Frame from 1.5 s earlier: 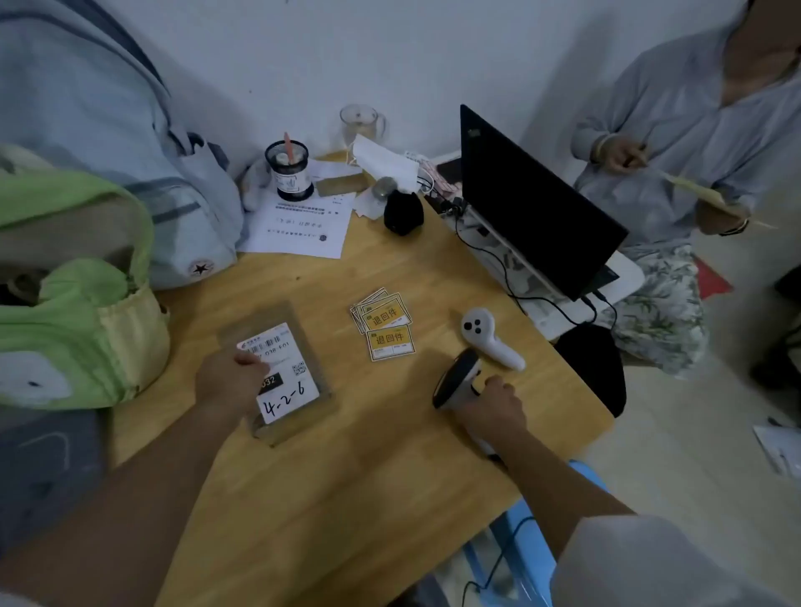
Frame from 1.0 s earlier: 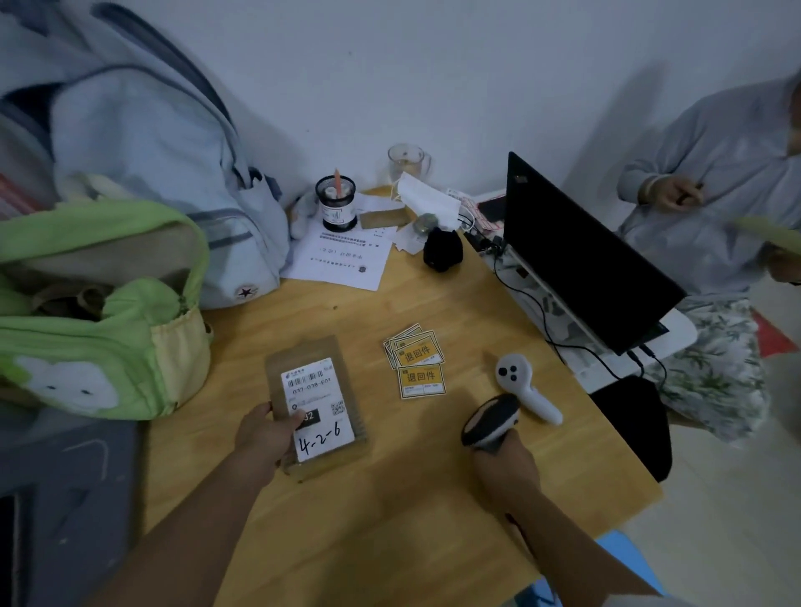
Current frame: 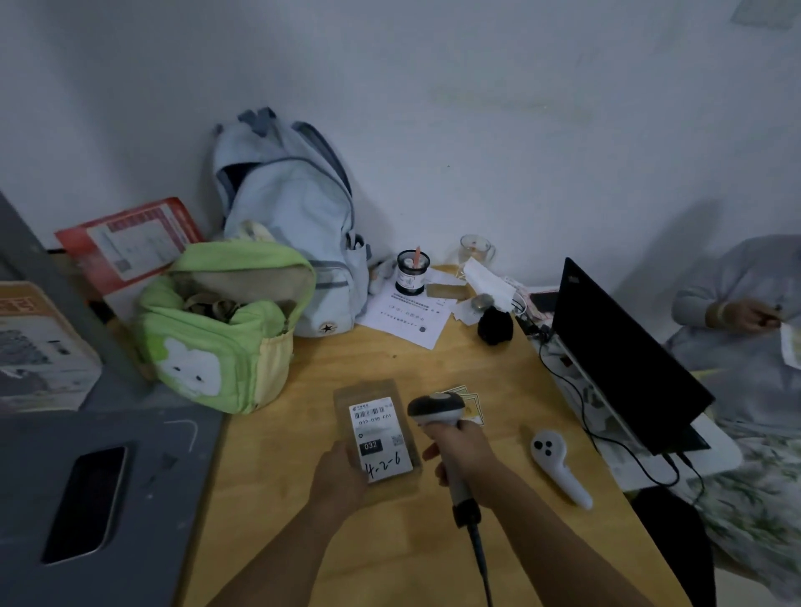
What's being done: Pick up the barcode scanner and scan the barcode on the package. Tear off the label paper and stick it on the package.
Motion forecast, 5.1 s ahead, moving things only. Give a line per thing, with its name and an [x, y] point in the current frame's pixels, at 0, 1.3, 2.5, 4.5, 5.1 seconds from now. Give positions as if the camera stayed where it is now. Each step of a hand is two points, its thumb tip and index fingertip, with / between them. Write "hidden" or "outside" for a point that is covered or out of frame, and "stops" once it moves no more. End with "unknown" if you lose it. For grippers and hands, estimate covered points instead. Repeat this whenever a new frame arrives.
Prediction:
gray and black barcode scanner: [448, 441] [388, 435] [390, 433] [515, 506] [494, 485]
left hand: [359, 467]/[357, 459] [346, 510]/[354, 476] [346, 510]/[358, 475] [359, 457]/[351, 454] [341, 450]/[338, 450]
right hand: [422, 427]/[425, 440] [388, 415]/[391, 428] [387, 410]/[391, 423] [499, 524]/[519, 519] [500, 428]/[499, 438]

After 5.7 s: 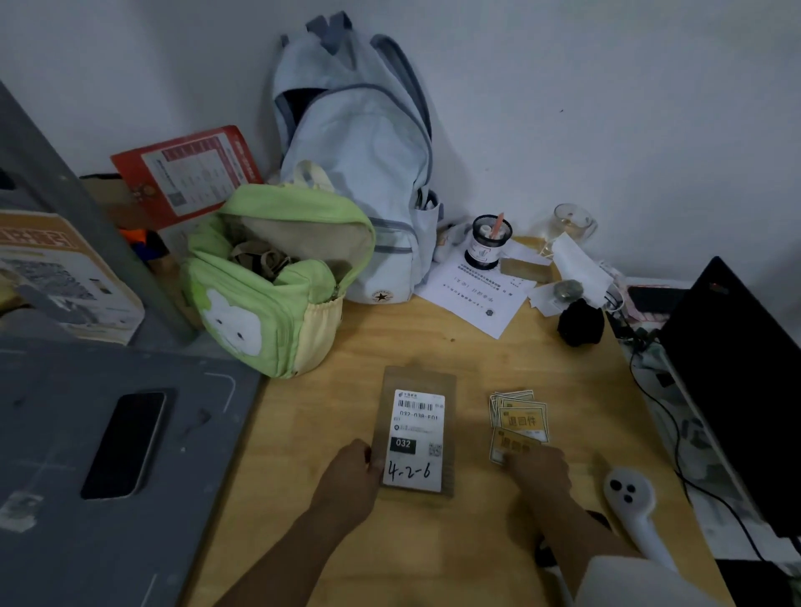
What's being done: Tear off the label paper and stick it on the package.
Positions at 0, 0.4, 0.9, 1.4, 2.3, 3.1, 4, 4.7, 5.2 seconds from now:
yellow and white label sticker: [511, 446] [507, 455] [506, 460] [493, 456] [448, 468] [447, 453] [440, 450] [415, 428] [394, 422]
pale yellow backing paper: hidden hidden hidden hidden hidden hidden hidden [457, 451] [494, 451]
left hand: [378, 447]/[375, 456] [376, 452]/[373, 457] [378, 455]/[375, 458] [378, 459]/[375, 463] [456, 472]/[472, 493] [439, 458]/[446, 468] [424, 453]/[436, 467] [382, 431]/[394, 443] [358, 418]/[367, 433]
right hand: [497, 451]/[527, 458] [501, 470]/[520, 469] [504, 471]/[530, 453] [520, 459]/[514, 466] [457, 464]/[450, 476] [454, 469]/[438, 486] [429, 464]/[428, 490] [482, 452]/[479, 469] [526, 452]/[520, 459]

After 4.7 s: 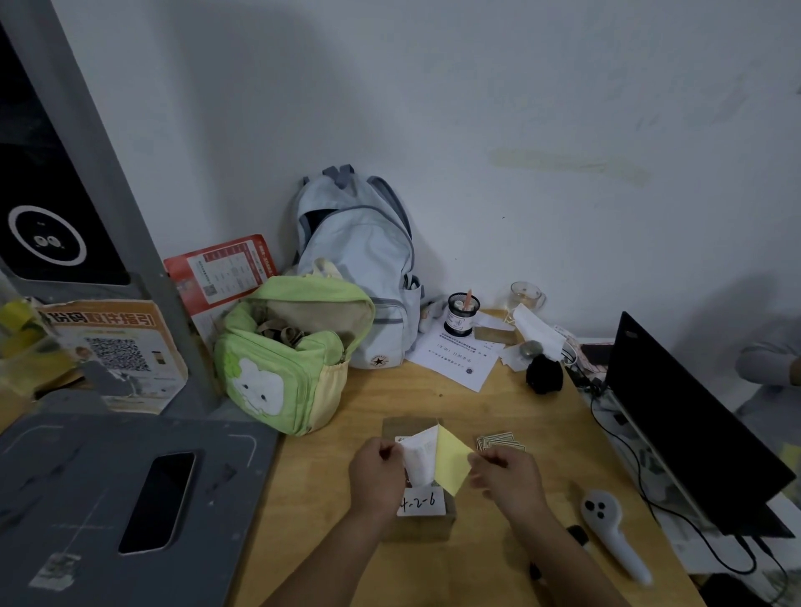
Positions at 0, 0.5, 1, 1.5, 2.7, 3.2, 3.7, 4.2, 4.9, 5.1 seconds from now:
yellow and white label sticker: [418, 456] [401, 449] [366, 444] [372, 412] [435, 408] [423, 421] [416, 429] stops
pale yellow backing paper: [453, 461] [482, 466] [488, 434] [462, 420] [456, 415] stops
left hand: [395, 448]/[405, 455] [376, 440]/[385, 446] [352, 435]/[353, 445] [351, 408]/[360, 411] [435, 415]/[453, 420] [398, 422]/[404, 418] [399, 423]/[399, 435] [395, 423]/[395, 435] [395, 422]/[389, 430] [394, 426]/[389, 424]
right hand: [472, 459]/[471, 470] [506, 461]/[502, 467] [490, 414]/[488, 426] [471, 405]/[466, 410] [439, 420]/[437, 417] [442, 410]/[437, 420] [435, 418]/[439, 435] [429, 417]/[435, 424] [429, 417]/[444, 410] [432, 422]/[426, 405]

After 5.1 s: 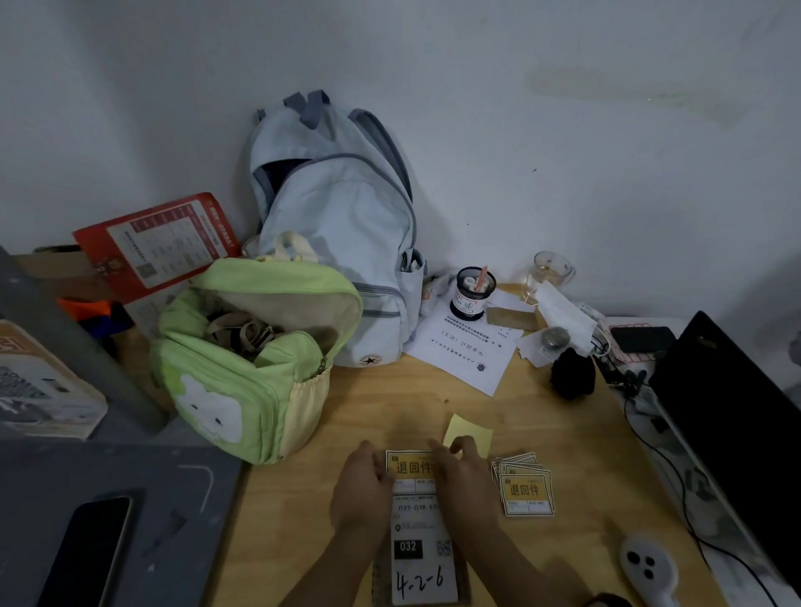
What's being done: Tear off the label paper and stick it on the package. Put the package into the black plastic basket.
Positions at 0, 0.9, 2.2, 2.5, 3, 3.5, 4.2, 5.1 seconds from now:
cardboard package with white shipping label: [421, 534] [420, 537] [466, 479] [539, 526] outside hidden hidden hidden
yellow and white label sticker: [412, 472] [413, 476] [459, 406] [552, 439] outside hidden hidden hidden
left hand: [389, 466]/[382, 463] [383, 470]/[357, 460] [419, 433]/[452, 453] [500, 452]/[531, 489] outside unknown
right hand: [438, 459]/[430, 432] [434, 450]/[443, 453] [511, 434]/[477, 445] [608, 495]/[559, 497] outside unknown

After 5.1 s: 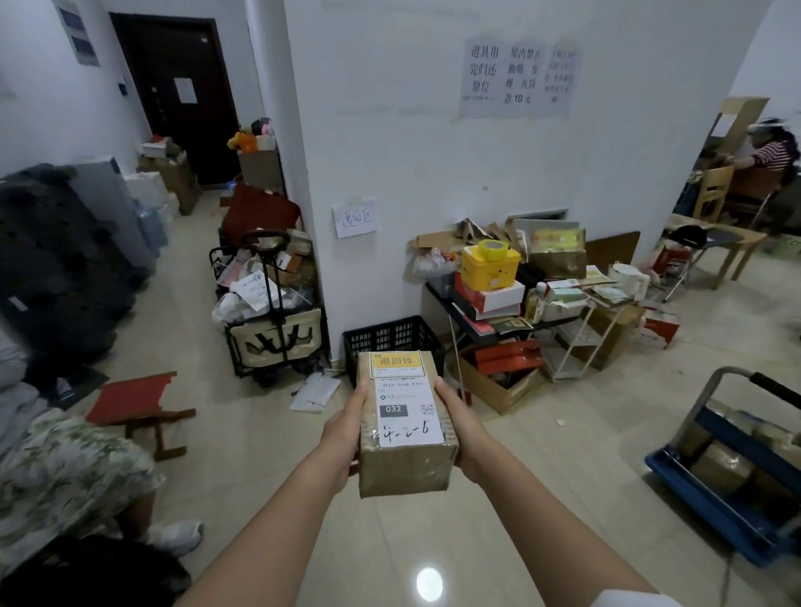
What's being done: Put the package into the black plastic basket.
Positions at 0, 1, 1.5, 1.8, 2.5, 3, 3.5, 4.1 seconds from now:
cardboard package with white shipping label: [404, 421] [396, 276] [386, 246] [383, 238] [373, 264] [366, 300] [367, 324] [372, 356]
yellow and white label sticker: [397, 364] [391, 248] [378, 226] [374, 222] [366, 254] [361, 292] [363, 316] [369, 348]
left hand: [368, 380]/[389, 410] [374, 254]/[385, 270] [369, 230]/[378, 244] [366, 225]/[376, 236] [359, 252]/[368, 263] [353, 299]/[363, 303] [358, 322]/[360, 331] [365, 356]/[366, 362]
right hand: [434, 381]/[412, 404] [410, 256]/[401, 272] [395, 232]/[386, 243] [391, 227]/[382, 237] [379, 256]/[375, 266] [371, 292]/[371, 300] [372, 322]/[374, 323] [378, 355]/[376, 357]

